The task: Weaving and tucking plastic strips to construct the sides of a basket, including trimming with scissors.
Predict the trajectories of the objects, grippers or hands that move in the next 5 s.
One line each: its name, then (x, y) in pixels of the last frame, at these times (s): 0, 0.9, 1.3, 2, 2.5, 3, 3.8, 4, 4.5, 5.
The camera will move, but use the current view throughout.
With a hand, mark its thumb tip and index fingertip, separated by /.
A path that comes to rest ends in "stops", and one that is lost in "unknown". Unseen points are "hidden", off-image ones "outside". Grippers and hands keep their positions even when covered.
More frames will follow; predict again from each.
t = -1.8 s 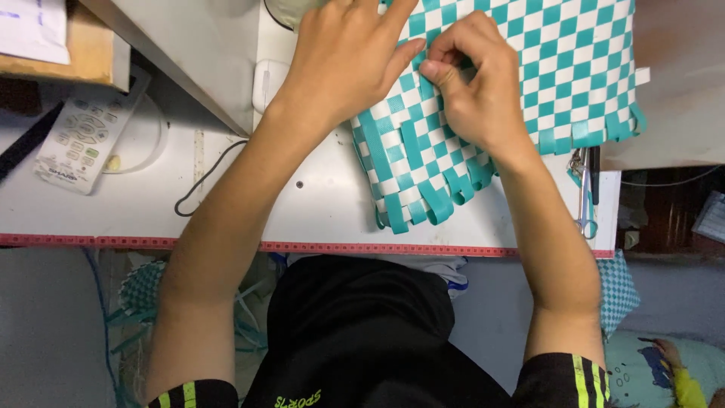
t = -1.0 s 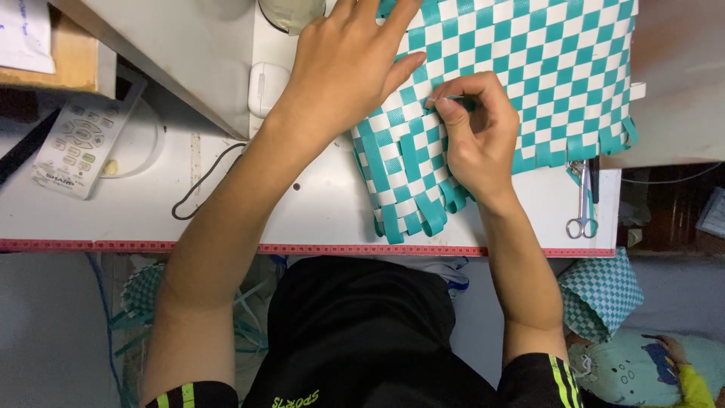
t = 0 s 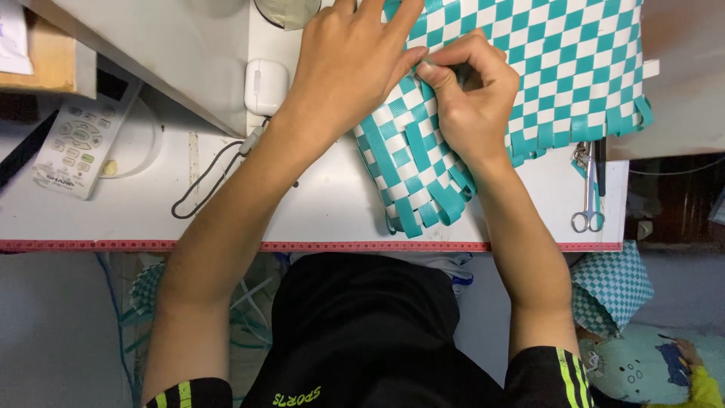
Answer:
left hand: (422, 43)/outside (427, 38)/outside (425, 38)/outside (428, 40)/outside (426, 42)/outside (425, 46)/outside (425, 46)/outside (424, 45)/outside (441, 73)/(436, 78) (448, 102)/(434, 114)
right hand: (424, 60)/(428, 66) (426, 101)/(440, 69) (429, 77)/(431, 79) (443, 83)/(437, 103) (447, 91)/(446, 114) (444, 94)/(443, 124) (441, 92)/(448, 112) (441, 93)/(448, 114) (456, 85)/(457, 107) (465, 89)/(459, 106)

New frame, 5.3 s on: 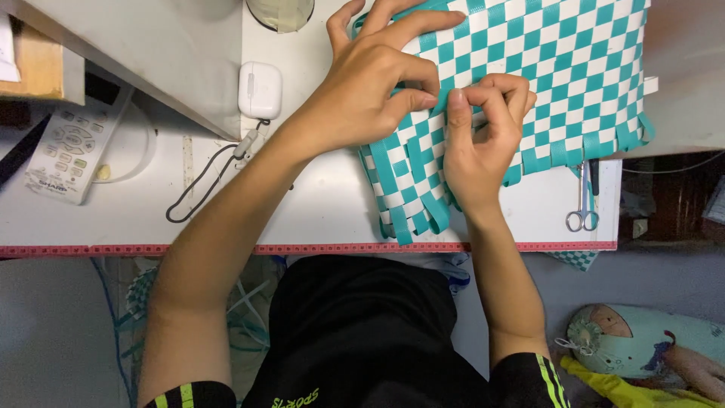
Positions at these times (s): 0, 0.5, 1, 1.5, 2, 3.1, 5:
metal scissors: (583, 195) (583, 195) (589, 200) (594, 211) (635, 327) (467, 173) (607, 231)
left hand: (431, 97)/(421, 114) (436, 94)/(428, 110) (439, 98)/(431, 103) (434, 99)/(431, 98) (436, 93)/(430, 93) (432, 97)/(425, 101) (438, 32)/(437, 30)
right hand: (459, 92)/(453, 105) (606, 203)/(609, 200) (577, 225)/(583, 213) (583, 235)/(595, 231) (631, 387)/(638, 373) (467, 221)/(473, 237) (606, 266)/(600, 264)

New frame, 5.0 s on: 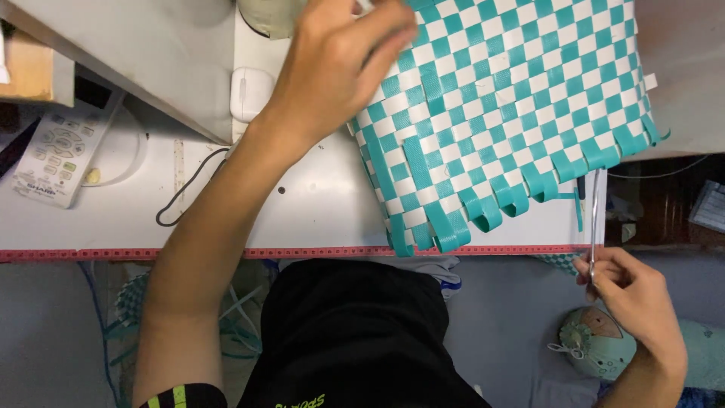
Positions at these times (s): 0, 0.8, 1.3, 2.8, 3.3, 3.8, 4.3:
metal scissors: (594, 232) (643, 237) (537, 173) (519, 170) (551, 170) (533, 163) (511, 154)
left hand: (421, 38)/(420, 36) (465, 79)/(462, 90) (461, 64)/(464, 80) (464, 46)/(464, 51) (485, 97)/(487, 80) (487, 55)/(489, 74) (493, 81)/(493, 77)
right hand: (596, 268)/(590, 266) (613, 283)/(630, 279) (550, 243)/(571, 210) (535, 228)/(547, 216) (557, 236)/(573, 225) (544, 229)/(569, 212) (520, 213)/(560, 211)

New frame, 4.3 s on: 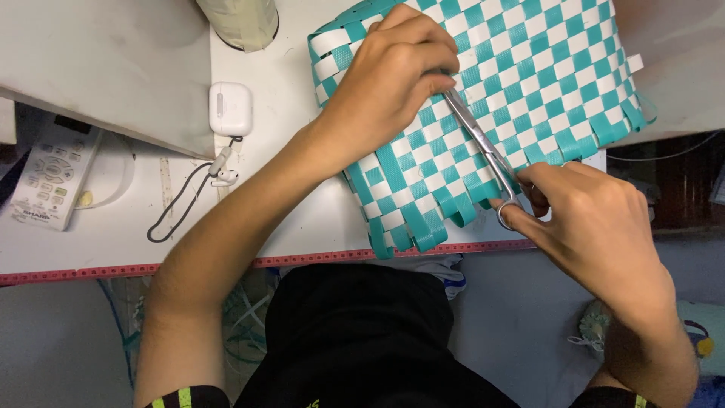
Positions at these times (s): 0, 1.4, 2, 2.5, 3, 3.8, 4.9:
metal scissors: (487, 150) (516, 173) (506, 155) (505, 156) (570, 196) (602, 213) (558, 197)
left hand: (457, 79)/(456, 75) (471, 68)/(467, 81) (463, 56)/(463, 75) (457, 52)/(464, 73) unknown
right hand: (500, 209)/(539, 205) (536, 237)/(557, 216) (522, 222)/(548, 202) (521, 214)/(543, 218) (577, 259)/(592, 238) (601, 273)/(616, 254) (608, 203)/(602, 204)

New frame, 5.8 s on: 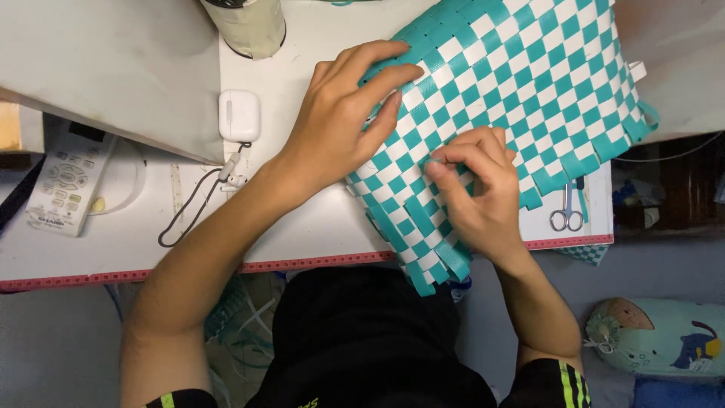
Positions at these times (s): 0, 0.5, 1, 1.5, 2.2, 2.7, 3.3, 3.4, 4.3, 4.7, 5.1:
left hand: (395, 95)/(417, 75) (385, 98)/(410, 80) (375, 101)/(405, 86) (365, 104)/(398, 87) (355, 105)/(392, 86) (362, 94)/(394, 79) (406, 121)/(397, 61) (404, 118)/(396, 62) (408, 110)/(395, 58) stops
right hand: (428, 162)/(430, 164) (428, 157)/(424, 174) (415, 157)/(425, 168) (414, 156)/(421, 168) (409, 158)/(414, 164) (421, 158)/(421, 165) (421, 159)/(423, 176) (421, 161)/(429, 177) (427, 148)/(406, 146) (426, 155)/(411, 162) (427, 158)/(414, 160)

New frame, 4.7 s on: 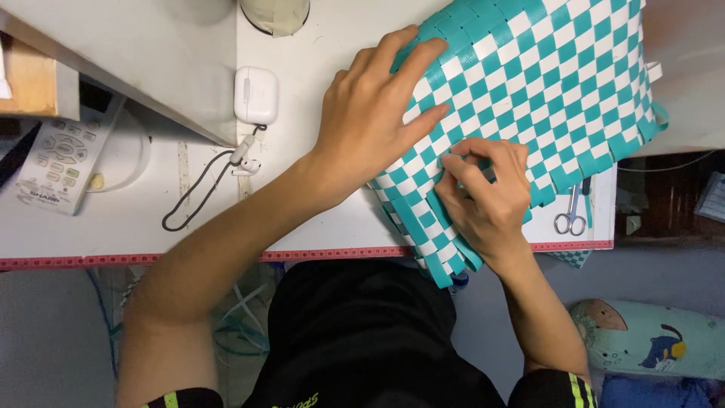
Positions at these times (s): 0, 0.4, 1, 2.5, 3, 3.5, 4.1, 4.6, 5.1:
teal and white woven basket: (512, 125) (510, 123) (509, 122) (510, 124) (510, 124) (509, 120) (517, 118) (526, 121) (523, 114)
left hand: (443, 107)/(438, 50) (441, 106)/(438, 49) (439, 106)/(439, 51) (439, 106)/(440, 51) (440, 106)/(439, 51) (438, 101)/(440, 46) (441, 95)/(439, 38) (444, 88)/(442, 34) (437, 78)/(439, 22)
right hand: (458, 153)/(445, 159) (457, 155)/(447, 157) (464, 161)/(442, 145) (443, 160)/(445, 153) (447, 155)/(449, 157) (435, 182)/(436, 152) (435, 235)/(457, 188) (470, 268)/(483, 236) (455, 254)/(467, 227)

